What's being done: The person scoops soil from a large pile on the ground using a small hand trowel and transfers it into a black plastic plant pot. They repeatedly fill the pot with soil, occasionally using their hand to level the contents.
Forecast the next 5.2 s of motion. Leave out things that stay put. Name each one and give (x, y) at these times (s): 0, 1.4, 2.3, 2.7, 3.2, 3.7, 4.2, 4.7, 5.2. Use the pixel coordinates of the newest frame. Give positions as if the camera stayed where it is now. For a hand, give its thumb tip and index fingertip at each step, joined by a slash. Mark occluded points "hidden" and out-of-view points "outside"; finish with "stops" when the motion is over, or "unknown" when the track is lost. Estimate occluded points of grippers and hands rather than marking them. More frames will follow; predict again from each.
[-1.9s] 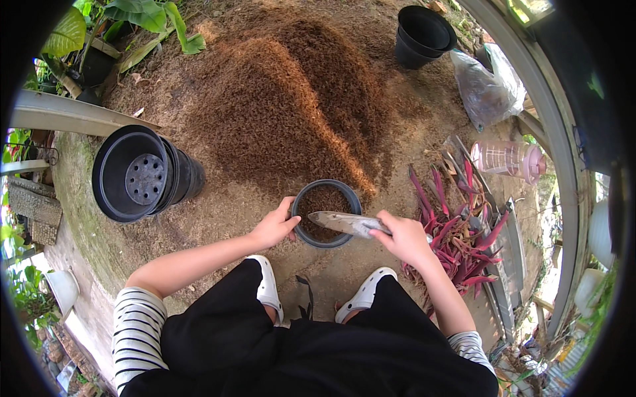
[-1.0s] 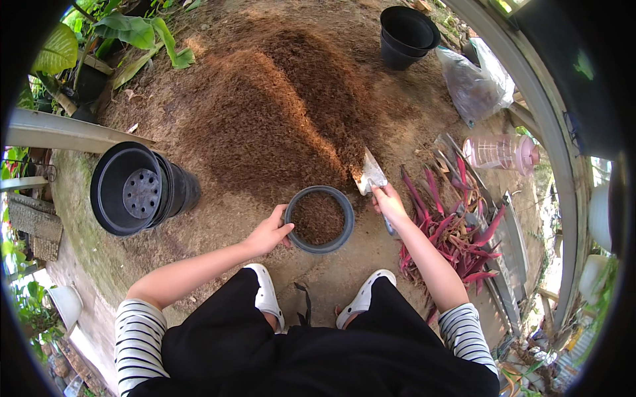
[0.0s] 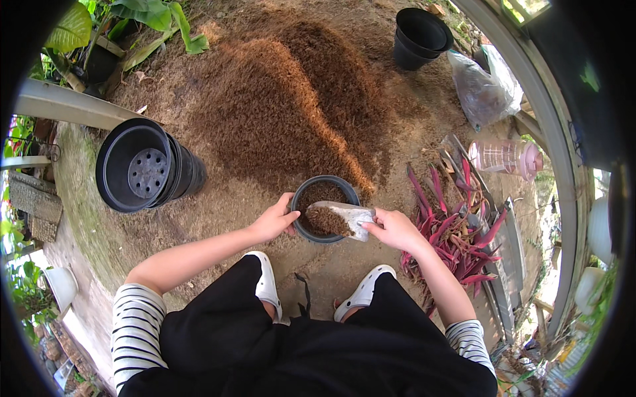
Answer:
metal hand trowel: (350, 219) (351, 216) (360, 187) (360, 182) (393, 189) (349, 183) (371, 194) (343, 214) (350, 214)
left hand: (298, 212)/(296, 198) (299, 212)/(297, 199) (300, 215)/(296, 198) (300, 214)/(296, 197) (286, 224)/(286, 210) (287, 219)/(286, 207) (295, 220)/(288, 215) (288, 203)/(287, 199) (296, 227)/(292, 217)
right hand: (366, 225)/(370, 219) (368, 225)/(373, 219) (387, 194)/(386, 181) (379, 209)/(374, 192) (397, 200)/(402, 209) (351, 186)/(357, 203) (381, 209)/(388, 223) (354, 227)/(368, 237) (358, 229)/(373, 235)

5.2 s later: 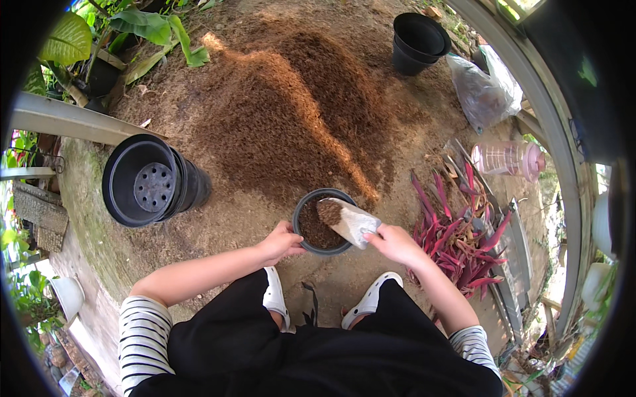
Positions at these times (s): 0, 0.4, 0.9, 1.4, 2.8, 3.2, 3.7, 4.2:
metal hand trowel: (354, 223) (368, 224) (370, 212) (363, 226) (359, 230) (357, 227) (364, 222) (377, 227)
small dark plastic plant pot: (326, 221) (324, 223) (324, 225) (306, 237) (326, 216) stops
left hand: (301, 237)/(297, 228) (301, 237)/(295, 227) (297, 219)/(298, 206) (277, 232)/(281, 217) (301, 227)/(297, 210) stops
right hand: (362, 237)/(377, 243) (384, 235)/(396, 235) (388, 223)/(399, 215) (375, 226)/(378, 238) (372, 243)/(381, 250) (371, 242)/(381, 245) (377, 236)/(385, 241) (392, 237)/(403, 241)

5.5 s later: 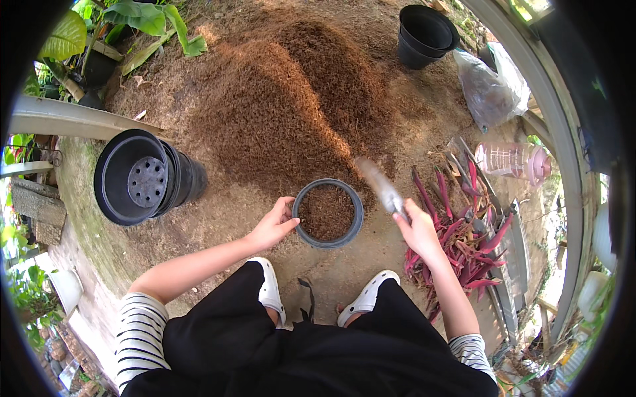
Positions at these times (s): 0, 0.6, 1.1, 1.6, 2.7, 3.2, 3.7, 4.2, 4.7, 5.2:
metal hand trowel: (384, 190) (376, 211) (385, 187) (381, 191) (386, 199) (386, 197) (360, 170) (387, 185) (385, 195) (358, 230)
small dark plastic plant pot: (328, 213) (328, 215) (328, 219) (328, 219) (328, 219) (328, 219) (327, 219) (338, 221) stops
left hand: (299, 220)/(296, 201) (299, 218)/(297, 198) (300, 219)/(304, 207) (333, 225)/(335, 222) (327, 230)/(328, 229) (304, 210)/(311, 188) (297, 211)/(300, 196) (308, 230)/(306, 208) (312, 226)/(315, 186) (316, 251)/(320, 187)
right hand: (395, 221)/(400, 213) (384, 228)/(387, 217) (393, 211)/(394, 208) (391, 216)/(393, 211) (397, 224)/(399, 219) (396, 207)/(402, 211) (365, 174)/(371, 181) (394, 190)/(399, 202) (401, 208)/(409, 214) (376, 239)/(386, 237)

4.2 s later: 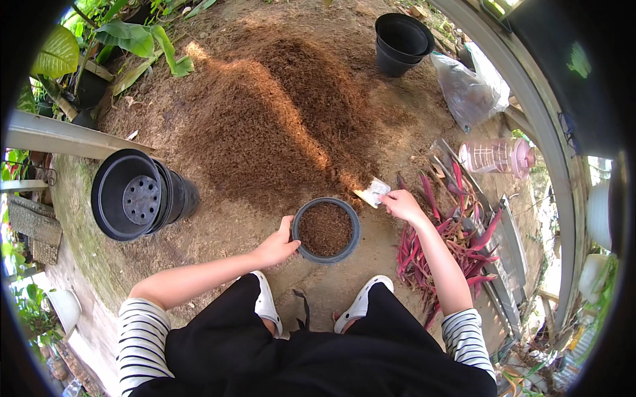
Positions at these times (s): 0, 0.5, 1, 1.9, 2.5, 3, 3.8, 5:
metal hand trowel: (373, 193) (369, 202) (346, 237) (350, 239) (367, 221) (369, 220) (365, 234) (368, 234)
left hand: (297, 241)/(295, 220) (301, 237)/(301, 198) (306, 260)/(306, 198) (318, 213)/(321, 211) (300, 243)/(298, 240) (286, 216)/(283, 216) (289, 226)/(290, 206) (298, 234)/(295, 209)
right hand: (379, 197)/(385, 208) (386, 213)/(395, 218) (364, 244)/(374, 242) (369, 245)/(379, 243) (383, 231)/(392, 229) (384, 231)/(393, 229) (384, 240)/(394, 240) (388, 239)/(396, 240)

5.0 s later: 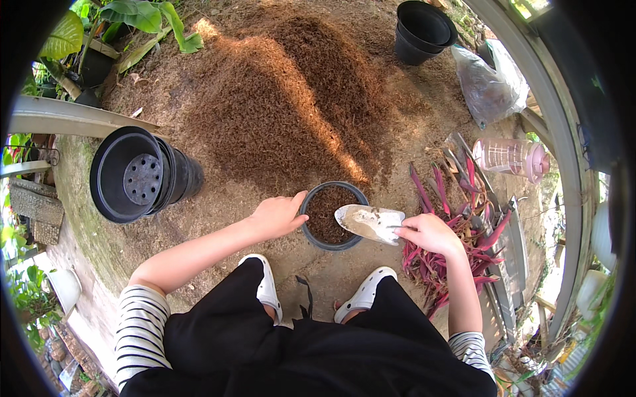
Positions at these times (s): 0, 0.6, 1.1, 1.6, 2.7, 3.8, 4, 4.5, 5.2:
metal hand trowel: (377, 224) (378, 184) (373, 186) (325, 155) (340, 169) (363, 215) (362, 216) (365, 205) (365, 186)
small dark plastic plant pot: (335, 215) (327, 221) (313, 216) (315, 216) (313, 214) (317, 210) stops
left hand: (304, 220)/(303, 193) (293, 228)/(300, 196) (282, 220)/(285, 194) (286, 218)/(287, 196) (286, 227)/(285, 202) (301, 245)/(295, 186) stops
right hand: (397, 231)/(404, 232) (393, 212)/(397, 197) (388, 211)/(392, 197) (355, 164)/(341, 153) (347, 175)/(352, 185) (381, 229)/(393, 229) (381, 231)/(394, 232) (383, 217)/(396, 217) (379, 204)/(389, 199)

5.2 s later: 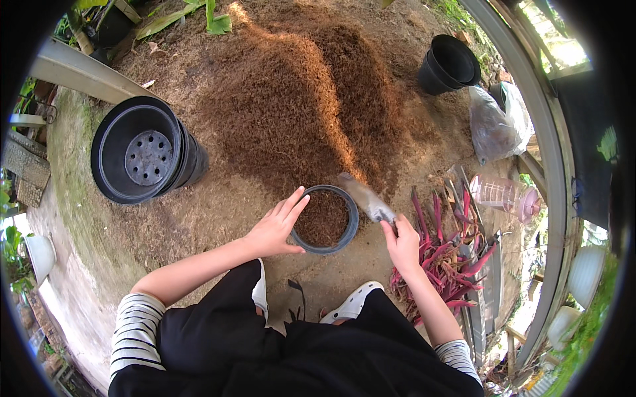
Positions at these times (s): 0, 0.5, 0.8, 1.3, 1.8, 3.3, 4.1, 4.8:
metal hand trowel: (373, 203) (388, 183) (371, 188) (378, 212) (344, 229) (338, 214) (368, 207) (359, 228)
right hand: (383, 222)/(393, 219) (384, 197)/(382, 201) (373, 198)/(368, 204) (386, 229)/(385, 243) (357, 247)/(366, 252) (352, 238)/(363, 236) (377, 236)/(380, 220) (395, 242)/(383, 228)

